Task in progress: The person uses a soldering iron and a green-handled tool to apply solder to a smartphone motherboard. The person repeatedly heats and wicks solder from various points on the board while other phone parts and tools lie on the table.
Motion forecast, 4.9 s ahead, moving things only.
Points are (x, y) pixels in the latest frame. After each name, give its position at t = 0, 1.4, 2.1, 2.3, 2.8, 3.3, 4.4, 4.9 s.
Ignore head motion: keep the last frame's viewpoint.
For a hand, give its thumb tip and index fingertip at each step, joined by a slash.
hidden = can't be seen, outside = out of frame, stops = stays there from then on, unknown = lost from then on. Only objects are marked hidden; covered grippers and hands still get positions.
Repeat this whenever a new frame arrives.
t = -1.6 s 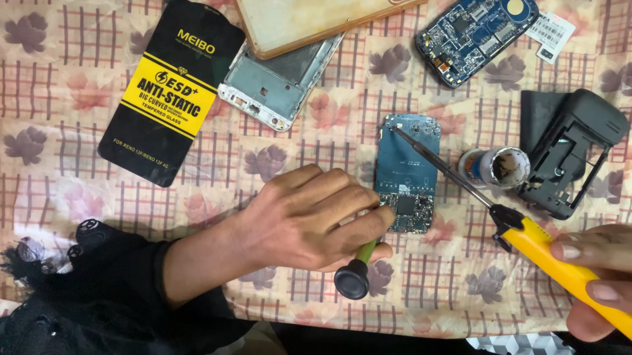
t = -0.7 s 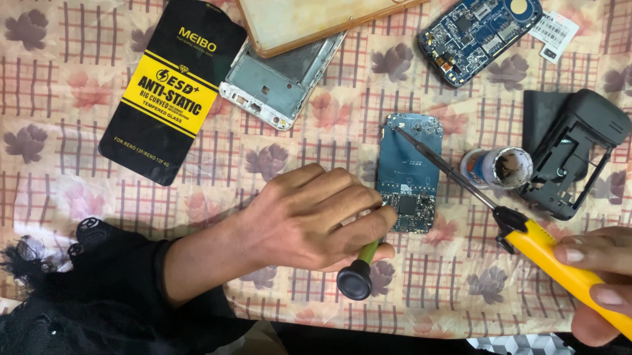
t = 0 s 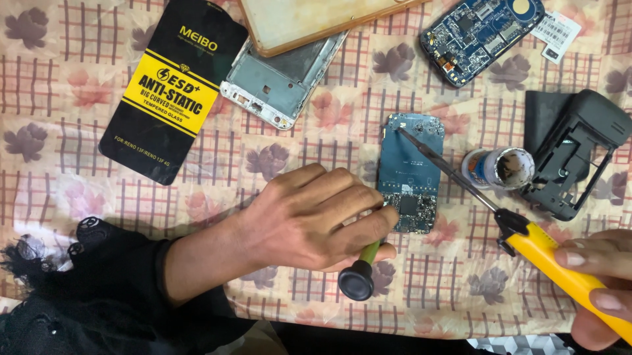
yellow soldering iron: (532, 241) (534, 240) (519, 227) (523, 228) (518, 226) (523, 230) (529, 222) (559, 220)
right hand: (588, 337)/(608, 297) (580, 329)/(608, 290) (581, 327)/(581, 277) (587, 327)/(586, 278) (584, 333)/(577, 281) (578, 333)/(589, 285) (570, 309)/(596, 268) (588, 292)/(628, 250)

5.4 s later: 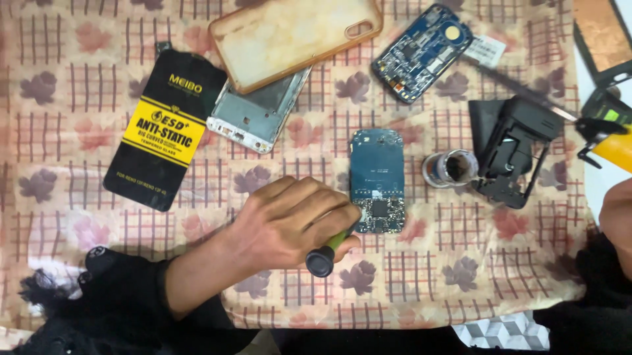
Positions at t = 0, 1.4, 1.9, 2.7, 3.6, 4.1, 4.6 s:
yellow soldering iron: hidden (605, 211) outside (491, 239) stops

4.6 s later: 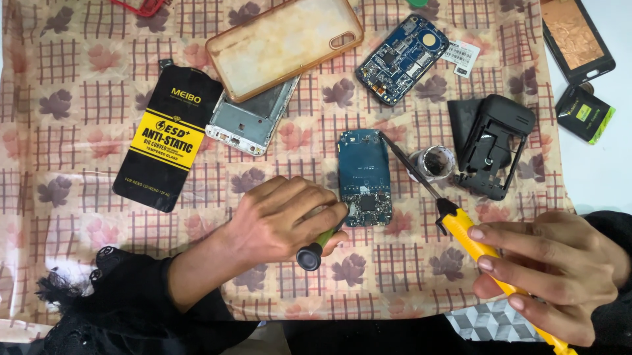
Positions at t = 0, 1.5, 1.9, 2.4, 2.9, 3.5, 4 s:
yellow soldering iron: (458, 224) (458, 224) (455, 221) (463, 226) (463, 234) (454, 235) (458, 241)
left hand: (344, 234)/(340, 209) (346, 235)/(341, 209) (345, 236)/(340, 210) (345, 231)/(337, 208) (337, 222)/(332, 206) stops
right hand: (469, 282)/(522, 293) (469, 284)/(522, 293) (469, 277)/(517, 292) (475, 287)/(539, 301) (477, 296)/(530, 311) (469, 288)/(523, 305) (471, 301)/(527, 319)

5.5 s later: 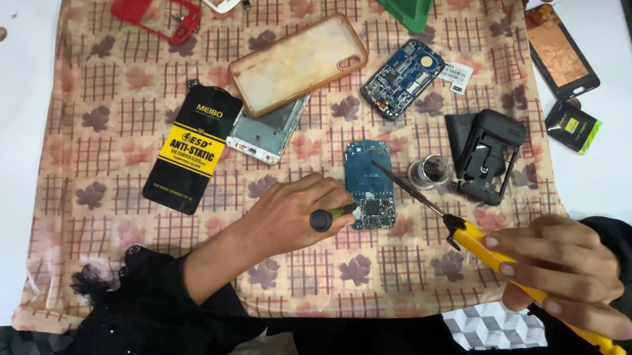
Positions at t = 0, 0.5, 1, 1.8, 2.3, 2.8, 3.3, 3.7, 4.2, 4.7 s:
yellow soldering iron: (470, 238) (495, 251) (544, 280) (519, 284) (514, 281) (531, 288) (533, 296) (542, 295) (543, 305) (529, 297)
left hand: (347, 222)/(340, 204) (349, 217)/(340, 199) stops
right hand: (497, 295)/(550, 286) (535, 325)/(529, 268) (575, 280)/(551, 264) (551, 300)/(559, 287) (556, 314)/(557, 289) (563, 298)/(576, 290) (570, 308)/(562, 302) (581, 307)/(548, 287) (586, 313)/(550, 289) (563, 314)/(578, 311)

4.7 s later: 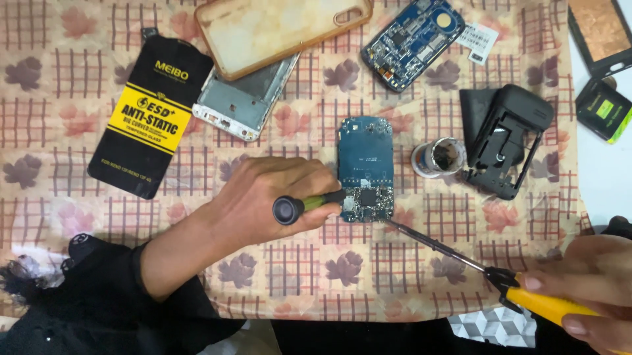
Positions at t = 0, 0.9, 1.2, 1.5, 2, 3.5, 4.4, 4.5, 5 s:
yellow soldering iron: (524, 296) (590, 230) (587, 202) (563, 154) (563, 171) (515, 224) (508, 226) (511, 228) (513, 231)
green-handled screwdriver: (313, 202) (315, 207) (315, 202) (314, 206) (310, 209) (314, 208) (315, 212) stops
right hand: (557, 314)/(577, 317) (587, 236)/(582, 226) (600, 192)/(593, 189) (607, 146)/(583, 142) outside (557, 254)/(557, 229) (528, 246)/(549, 231) (531, 247)/(550, 232) (583, 250)/(558, 238)

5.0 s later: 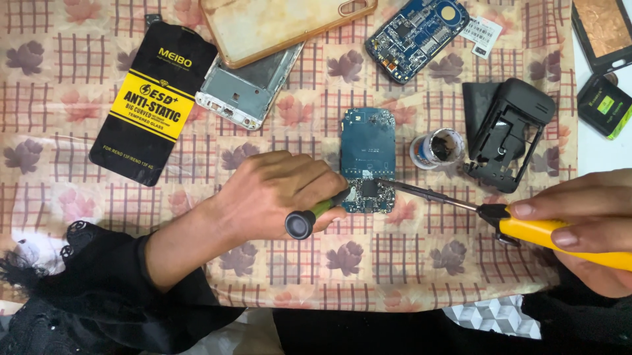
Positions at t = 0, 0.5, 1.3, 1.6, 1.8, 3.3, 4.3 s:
yellow soldering iron: (518, 226) (518, 227) (527, 231) (526, 238) (527, 240) (531, 241) (530, 244)
right hand: (588, 245)/(564, 233) (529, 246)/(563, 233) (564, 243)/(565, 233) (548, 251)/(551, 237) (541, 259)/(562, 246) (584, 256)/(560, 241) (558, 262)/(564, 249)

